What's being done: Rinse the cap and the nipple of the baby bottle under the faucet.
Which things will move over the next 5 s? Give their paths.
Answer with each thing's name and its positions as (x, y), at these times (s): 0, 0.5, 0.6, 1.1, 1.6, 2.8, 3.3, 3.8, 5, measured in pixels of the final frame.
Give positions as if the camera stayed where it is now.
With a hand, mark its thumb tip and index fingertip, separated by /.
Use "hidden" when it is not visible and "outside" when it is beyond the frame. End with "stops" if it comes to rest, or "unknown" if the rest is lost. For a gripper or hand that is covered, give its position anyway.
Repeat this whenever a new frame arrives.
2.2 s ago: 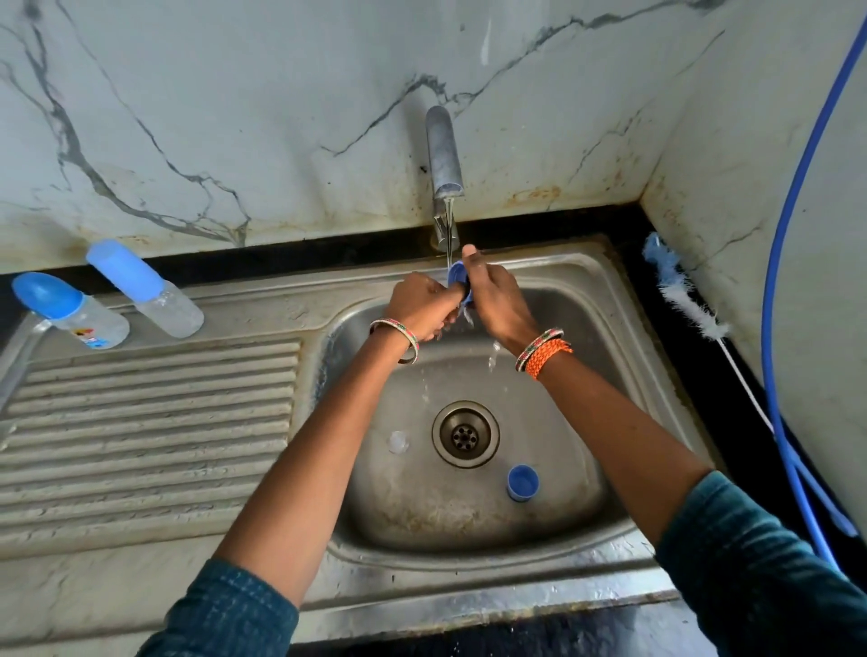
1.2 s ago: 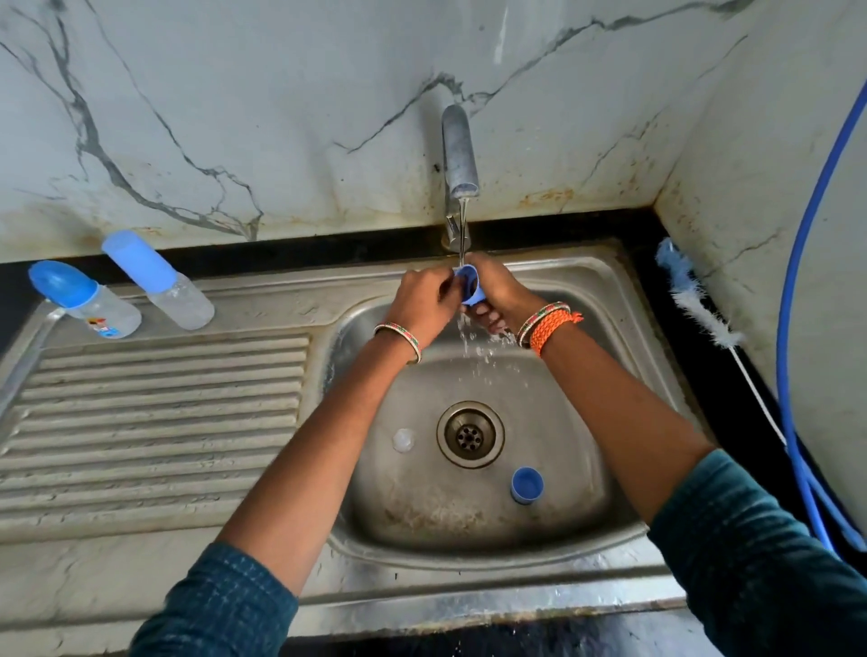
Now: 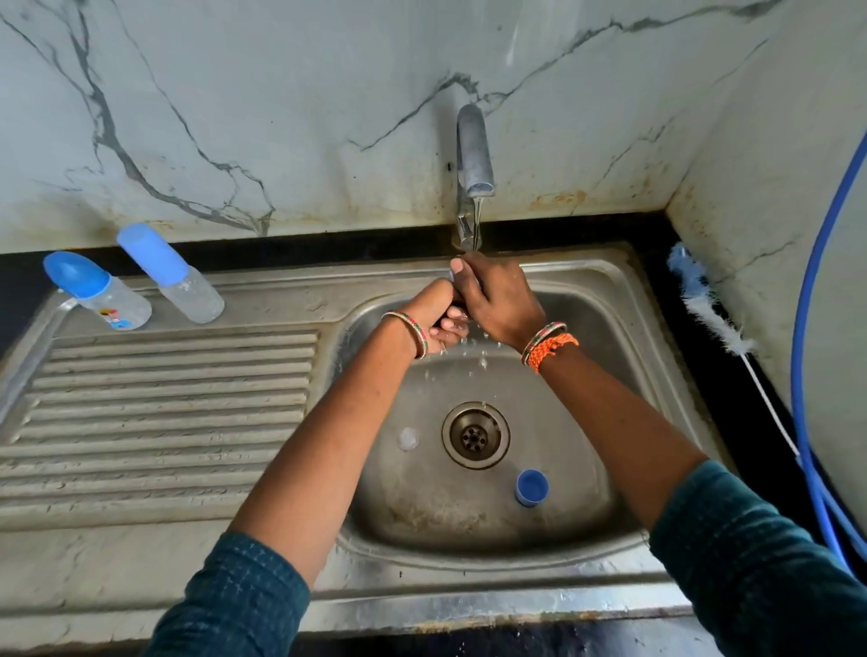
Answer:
blue screw collar ring: (458, 289) (476, 282) (457, 284) (485, 266) (378, 405) (33, 569) stops
clear bottle nipple: (409, 439) (409, 439) (409, 439) (409, 439) (409, 439) (409, 439) (435, 390) (466, 331) (461, 296)
left hand: (461, 293)/(465, 300) (403, 305)/(417, 322) (412, 314)/(424, 330) (415, 320)/(431, 340) (285, 422)/(296, 427) (170, 431)/(173, 436) (388, 377)/(401, 370) (436, 333)/(445, 333) (451, 277)/(457, 295)
right hand: (458, 257)/(467, 285) (486, 268)/(455, 293) (476, 258)/(449, 288) (464, 281)/(481, 256) (356, 431)/(358, 399) (301, 421)/(292, 415) (393, 435)/(400, 413) (458, 325)/(466, 326) (455, 266)/(454, 291)

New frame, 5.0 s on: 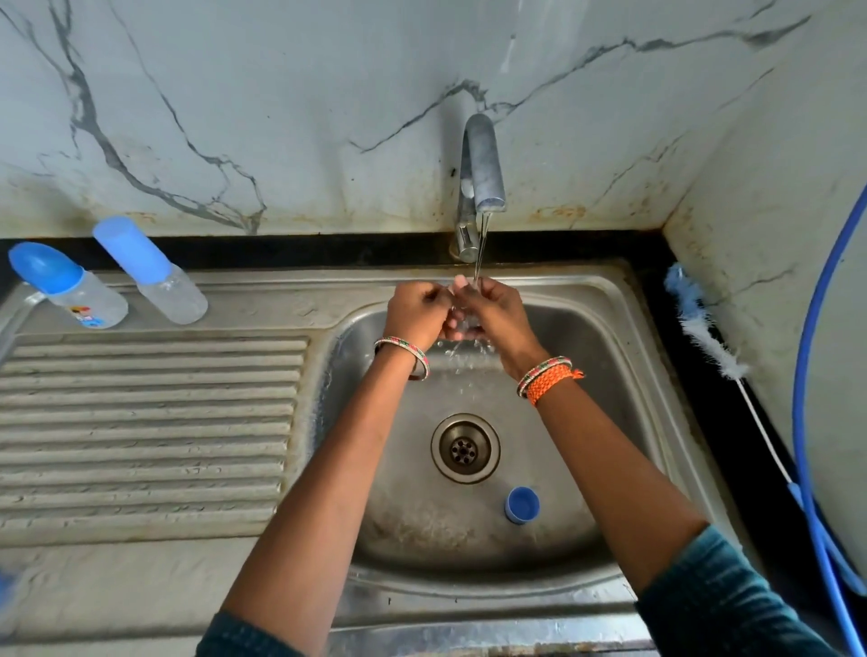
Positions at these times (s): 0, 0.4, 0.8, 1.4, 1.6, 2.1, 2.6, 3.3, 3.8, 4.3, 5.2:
clear bottle nipple: (461, 309) (461, 300) (461, 289) (471, 297) (467, 299) (464, 291) (455, 286) (474, 311) (468, 343) (455, 333) (477, 304)
left hand: (451, 288)/(457, 307) (446, 290)/(464, 308) (446, 279)/(454, 312) (456, 310)/(463, 312) (458, 305)/(468, 308) (448, 275)/(452, 317) (447, 299)/(461, 302) (426, 330)/(433, 316) (430, 343)/(448, 335) (424, 350)/(440, 343) (454, 355)/(446, 353)
right hand: (456, 278)/(454, 304) (449, 280)/(458, 304) (453, 284)/(454, 303) (461, 291)/(459, 304) (459, 273)/(467, 304) (465, 286)/(471, 303) (461, 293)/(478, 272) (460, 323)/(465, 311) (456, 349)/(462, 346) (452, 340)/(455, 324) (464, 318)/(468, 301)

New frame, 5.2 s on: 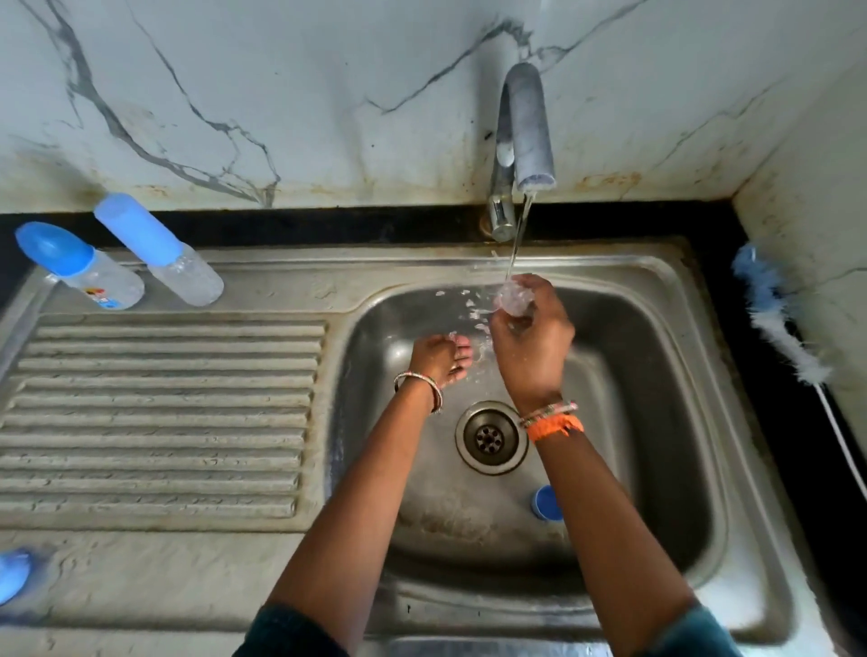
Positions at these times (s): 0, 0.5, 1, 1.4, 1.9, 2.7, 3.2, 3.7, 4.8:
clear bottle nipple: (513, 298) (508, 304) (499, 306) (501, 306) (494, 340) (214, 511) (105, 581) (98, 579) (98, 579)
light blue bottle cap: (546, 503) (546, 503) (546, 503) (546, 503) (546, 503) (546, 503) (546, 503) (546, 503) (514, 279)
left hand: (485, 350)/(476, 348) (460, 348)/(476, 349) (459, 354)/(477, 346) (456, 352)/(472, 346) (449, 346)/(467, 342) (113, 493)/(125, 505) outside/(5, 541) (348, 472)/(350, 477) (467, 254)/(487, 280)
right hand: (498, 311)/(502, 291) (514, 292)/(483, 311) (489, 318)/(494, 291) (491, 321)/(507, 296) (487, 349)/(489, 349) (181, 532)/(207, 496) (70, 609)/(104, 549) (488, 473)/(492, 450) (523, 241)/(516, 265)

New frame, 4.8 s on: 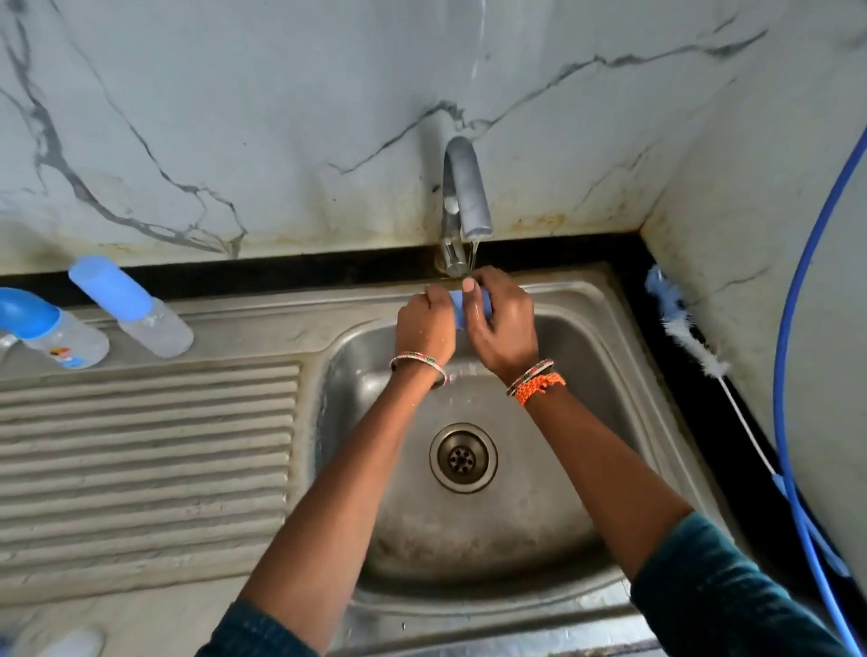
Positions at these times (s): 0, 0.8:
left hand: (425, 288)/(444, 309) (437, 299)/(453, 324)
right hand: (472, 275)/(468, 295) (427, 298)/(445, 273)

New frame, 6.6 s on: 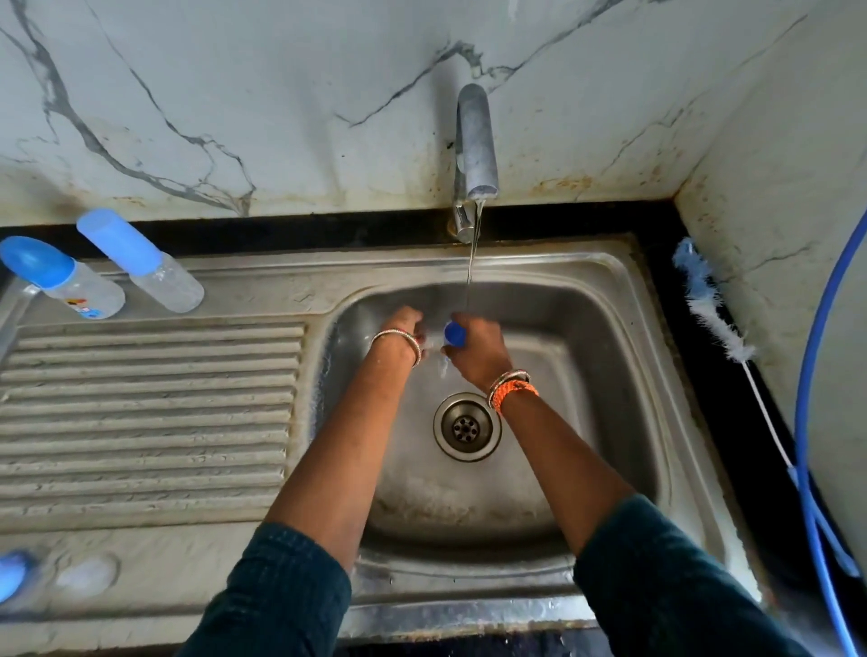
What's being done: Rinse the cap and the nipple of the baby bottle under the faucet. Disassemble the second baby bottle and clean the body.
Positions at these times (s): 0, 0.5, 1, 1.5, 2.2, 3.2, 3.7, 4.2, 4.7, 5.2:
light blue bottle cap: (455, 333) (463, 308) (450, 306) (452, 291) (459, 297) (274, 503) (181, 581) stops
left hand: (419, 318)/(423, 318) (422, 317)/(433, 316) (444, 289)/(459, 296) (444, 296)/(445, 291) (432, 305)/(445, 304) (239, 498)/(232, 511) (102, 543)/(100, 548) (272, 425)/(270, 427) (476, 335)/(473, 331) (461, 320)/(468, 318)
right hand: (448, 339)/(451, 313) (465, 291)/(443, 295) (439, 294)/(447, 290) (451, 307)/(457, 261) (470, 283)/(460, 289) (250, 518)/(277, 496) (120, 597)/(174, 540) (407, 440)/(406, 435) (470, 238)/(493, 236) (457, 225)/(474, 215)

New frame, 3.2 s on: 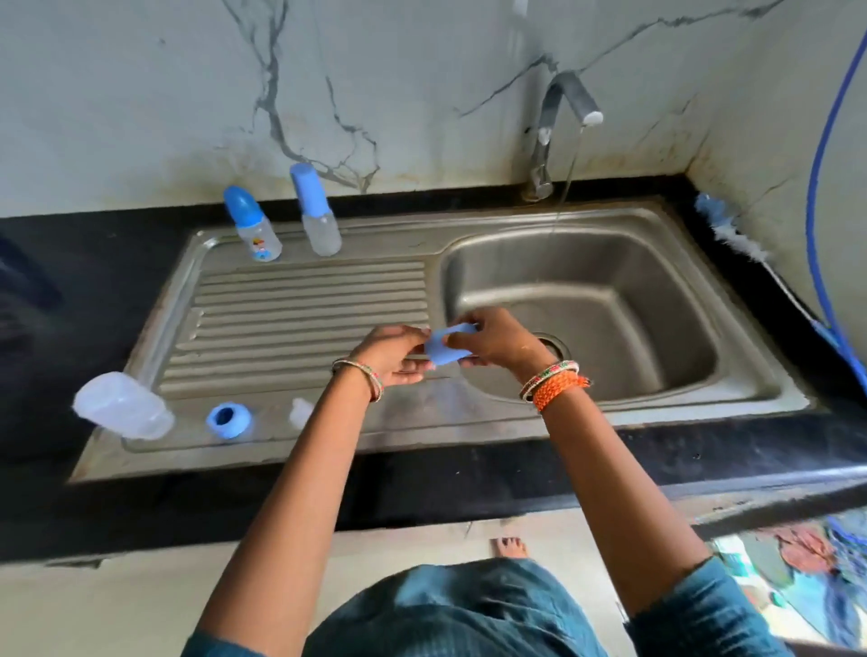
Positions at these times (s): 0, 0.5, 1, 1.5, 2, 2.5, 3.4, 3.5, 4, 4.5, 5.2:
light blue bottle cap: (450, 344) (382, 405) stops
clear baby bottle with light blue collar: (321, 230) (321, 230) (321, 230) (321, 230) (321, 230) (321, 230) (321, 230) (325, 231) (450, 244) (561, 285) (564, 309)
light blue bottle cap: (308, 187) (308, 187) (308, 187) (308, 187) (308, 187) (308, 187) (308, 187) (314, 186) (481, 198) (630, 217) (613, 375)
left hand: (431, 334)/(431, 337) (333, 369)/(341, 363) (457, 276)/(465, 268) (555, 265)/(554, 261) (544, 253)/(552, 247) (508, 303)/(499, 276) (318, 225)/(290, 200) (328, 209)/(296, 187) (495, 219)/(466, 198) (648, 237)/(599, 204) (606, 257)/(599, 251)
right hand: (446, 340)/(454, 337) (357, 396)/(375, 376) (534, 308)/(532, 307) (552, 187)/(565, 189) (547, 173)/(554, 171) (546, 310)/(547, 312) (299, 182)/(287, 161) (311, 176)/(296, 167) (473, 161)/(496, 196) (653, 168)/(646, 202) (616, 368)/(604, 362)

